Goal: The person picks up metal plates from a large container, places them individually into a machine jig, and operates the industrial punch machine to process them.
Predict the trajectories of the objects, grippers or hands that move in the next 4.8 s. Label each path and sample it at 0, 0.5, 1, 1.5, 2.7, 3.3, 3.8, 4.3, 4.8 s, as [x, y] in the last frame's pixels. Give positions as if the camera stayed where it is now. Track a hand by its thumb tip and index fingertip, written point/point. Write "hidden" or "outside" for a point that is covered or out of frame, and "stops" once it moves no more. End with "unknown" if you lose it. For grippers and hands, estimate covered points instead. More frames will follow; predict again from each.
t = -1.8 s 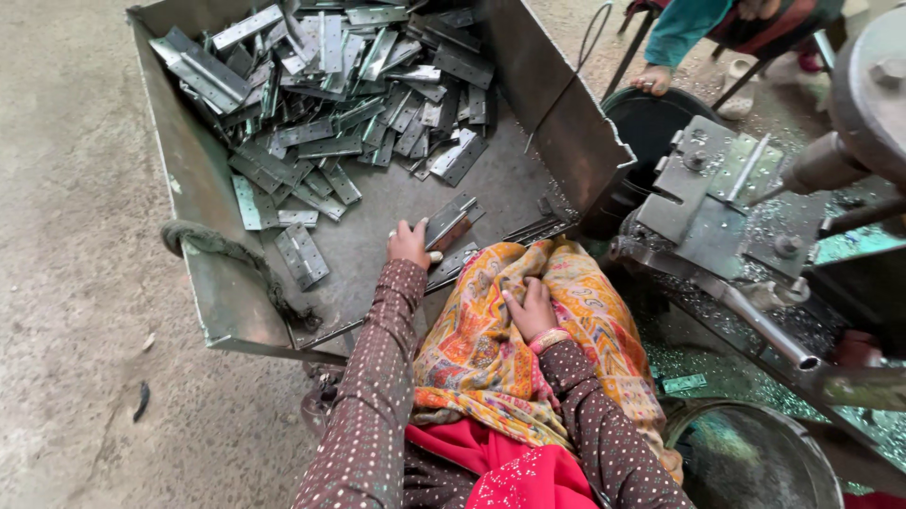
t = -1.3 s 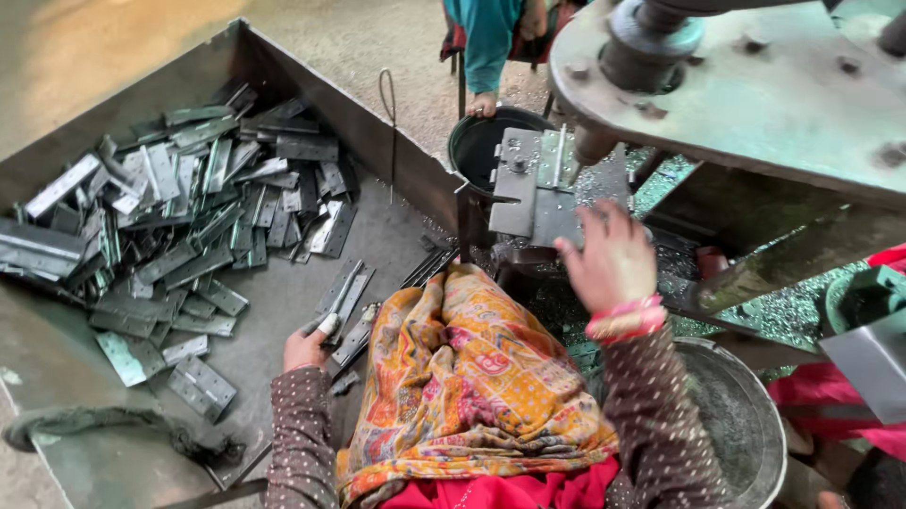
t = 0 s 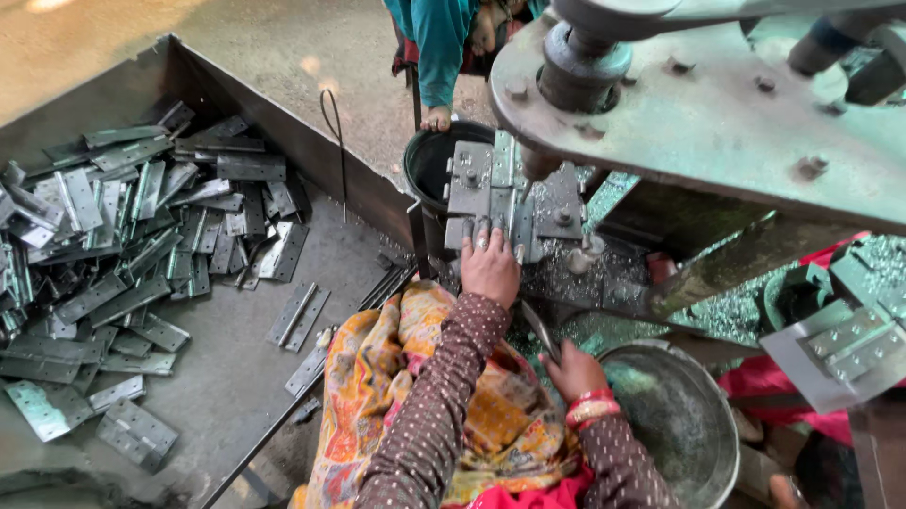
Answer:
machine lever handle: [535, 325] [540, 320] [544, 300] [543, 303] [546, 307] [546, 307] [536, 328] [537, 324] [537, 337]
steel hinge plate: [510, 223] [509, 207] [514, 190] [511, 180] [507, 236] [510, 232] [509, 228] [507, 209] [508, 196]
left hand: [512, 259]/[502, 240] [512, 240]/[503, 226] [512, 230]/[509, 223] [505, 222]/[502, 212] [529, 245]/[522, 240] [516, 262]/[502, 241] [507, 254]/[498, 237] [509, 244]/[499, 230] [508, 236]/[505, 223]
right hand: [540, 355]/[562, 356] [542, 352]/[560, 349] [539, 334]/[570, 331] [539, 337]/[567, 332] [578, 285]/[620, 268] [559, 288]/[589, 271] [538, 360]/[558, 338] [538, 366]/[560, 358] [537, 361]/[559, 357]

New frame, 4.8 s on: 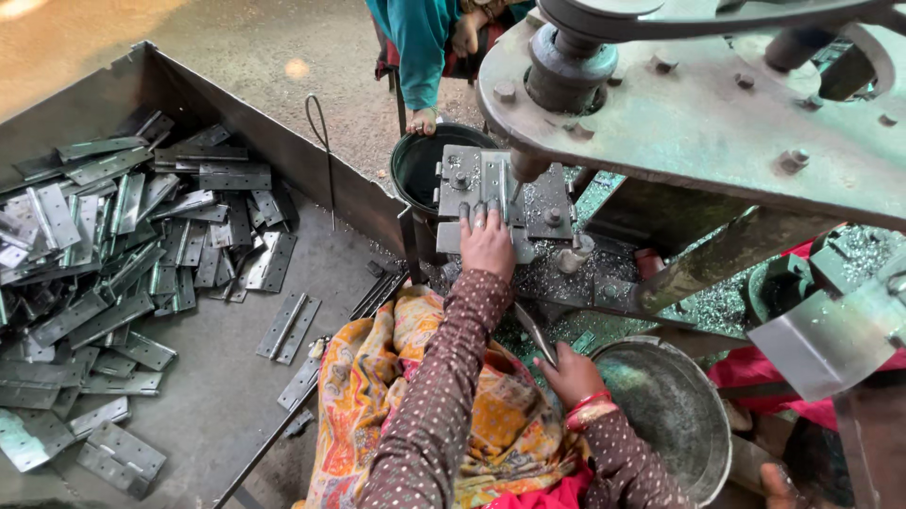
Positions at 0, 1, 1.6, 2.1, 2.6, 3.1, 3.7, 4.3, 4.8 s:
machine lever handle: [532, 331] [548, 297] [540, 303] [544, 304] stops
steel hinge plate: [289, 328] [289, 328] [284, 314] [278, 325] [276, 326] [232, 390] [264, 393] [247, 382] [249, 382]
left hand: [502, 230]/[498, 217] [416, 264]/[406, 244] [309, 330]/[269, 319] [303, 343]/[268, 346] [282, 302]/[288, 291] [209, 370]/[188, 362] [249, 381]/[234, 374] [241, 371]/[220, 372] [255, 369]/[240, 372]
right hand: [532, 355]/[554, 350] [570, 312]/[589, 296] [568, 303]/[589, 290] [568, 300]/[582, 288] [572, 301]/[587, 292] [575, 298]/[591, 295] [570, 303]/[584, 299] [570, 301]/[583, 295] [576, 300]/[589, 298]

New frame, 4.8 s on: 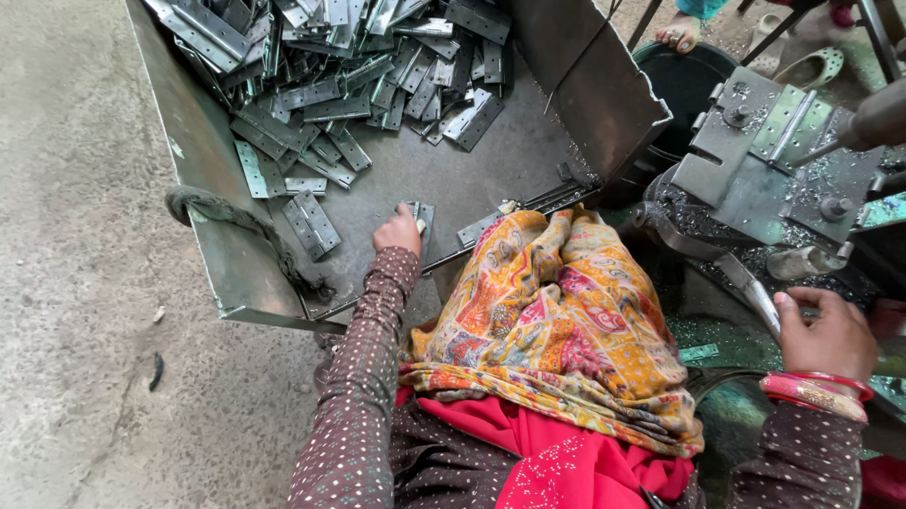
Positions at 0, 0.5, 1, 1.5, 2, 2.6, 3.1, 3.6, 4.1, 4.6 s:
machine lever handle: [749, 286] [748, 283] [751, 291] [741, 282] [731, 277] [722, 279] [712, 291] [707, 286] [694, 299] [694, 297]
steel hinge plate: [415, 229] [403, 232] [407, 241] [413, 255] [658, 152] [743, 195] [749, 187] [744, 181] [753, 162] [774, 132]
left hand: [415, 223]/[403, 219] [402, 214]/[393, 211] [398, 200]/[396, 193] [416, 239]/[403, 230] [628, 140]/[631, 113] [724, 231]/[706, 210] [720, 212]/[716, 191] [706, 222]/[708, 196] [710, 207]/[707, 191] [721, 196]/[721, 180]
right hand: [782, 300]/[797, 306] [783, 297]/[797, 303] [781, 300]/[794, 302] [767, 296]/[779, 295] [750, 293]/[761, 288] [731, 298]/[742, 296] [703, 314]/[731, 311] [689, 315]/[720, 314] [675, 331]/[707, 334] [670, 338]/[699, 343]

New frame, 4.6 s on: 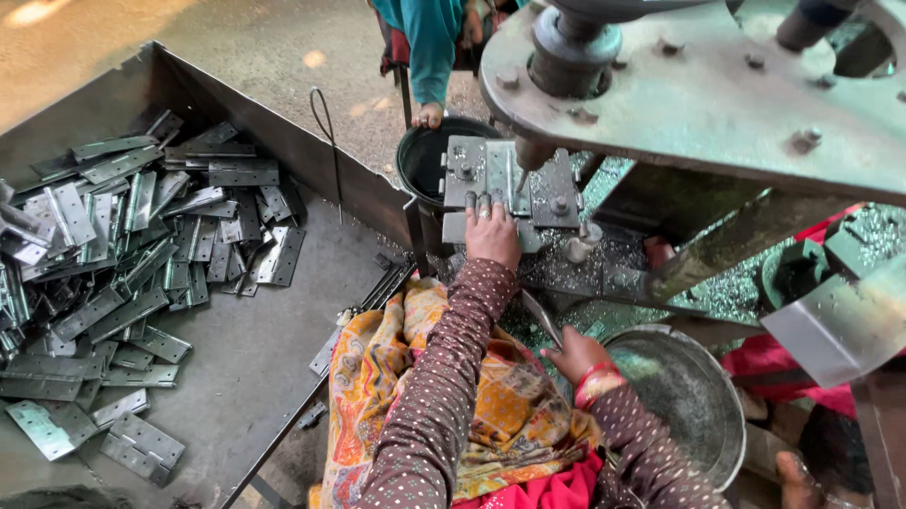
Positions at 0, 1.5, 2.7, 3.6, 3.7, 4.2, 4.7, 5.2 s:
steel hinge plate: [507, 181] [496, 228] [511, 232] [511, 192] [511, 191] [502, 178] stops
left hand: [508, 235]/[503, 222] [539, 239]/[531, 233] [511, 255]/[503, 234] [513, 230]/[509, 218] [515, 233]/[508, 219] [506, 214]/[501, 209] [349, 315]/[347, 310] [332, 360]/[332, 353]
right hand: [541, 361]/[565, 352] [577, 281]/[616, 261] [548, 355]/[567, 334] [545, 358]/[568, 348] [545, 358]/[567, 354] [546, 362]/[570, 359] [560, 348]/[590, 354] [556, 346]/[582, 349]

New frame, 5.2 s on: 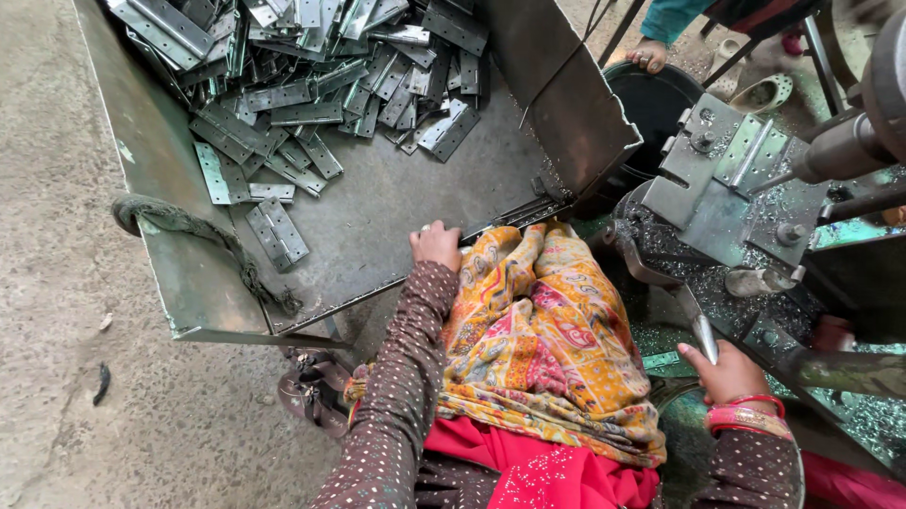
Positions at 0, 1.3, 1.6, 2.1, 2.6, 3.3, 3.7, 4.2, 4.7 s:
machine lever handle: [694, 314] [677, 312] [680, 310] [692, 295] [670, 306] [679, 301] [665, 312] [662, 323] [730, 315]
steel hinge plate: [456, 247] [693, 241] [707, 209] [712, 189] [723, 175] [720, 175] [730, 155] [731, 148] [700, 244]
left hand: [454, 245]/[456, 239] [697, 283]/[680, 247] [695, 241]/[690, 215] [692, 223]/[692, 203] [693, 221]/[695, 202] [692, 214]/[691, 196] [696, 207]/[694, 192] [698, 190]/[699, 177] [680, 267]/[688, 247]
right hand: [683, 345]/[702, 361] [653, 333]/[681, 341] [657, 340]/[681, 348] [666, 324]/[695, 335] [644, 341]/[671, 350] [654, 326]/[683, 341] [639, 345]/[664, 357] [642, 344]/[662, 360] [747, 301]/[800, 301]

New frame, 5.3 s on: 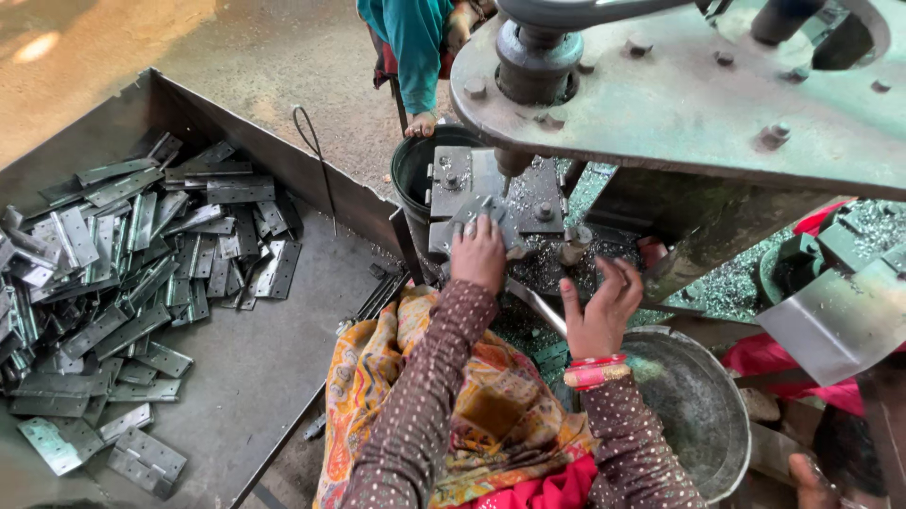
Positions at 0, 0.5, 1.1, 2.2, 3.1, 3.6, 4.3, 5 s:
steel hinge plate: [488, 226] [497, 227] [492, 218] [492, 206] [490, 178] [490, 167] [486, 184] [486, 184]
left hand: [501, 238]/[489, 223] [507, 253]/[493, 236] [493, 248]/[484, 232] [496, 241]/[487, 224] [494, 215]/[488, 209] [491, 214]/[485, 207] [305, 273]/[298, 264] [303, 333]/[294, 326]
right hand: [564, 282]/[601, 260] [543, 297]/[579, 270] [536, 339]/[558, 311] [541, 344]/[565, 332] [538, 342]/[560, 337] [536, 343]/[560, 334] [562, 284]/[583, 275] [574, 293]/[594, 285]

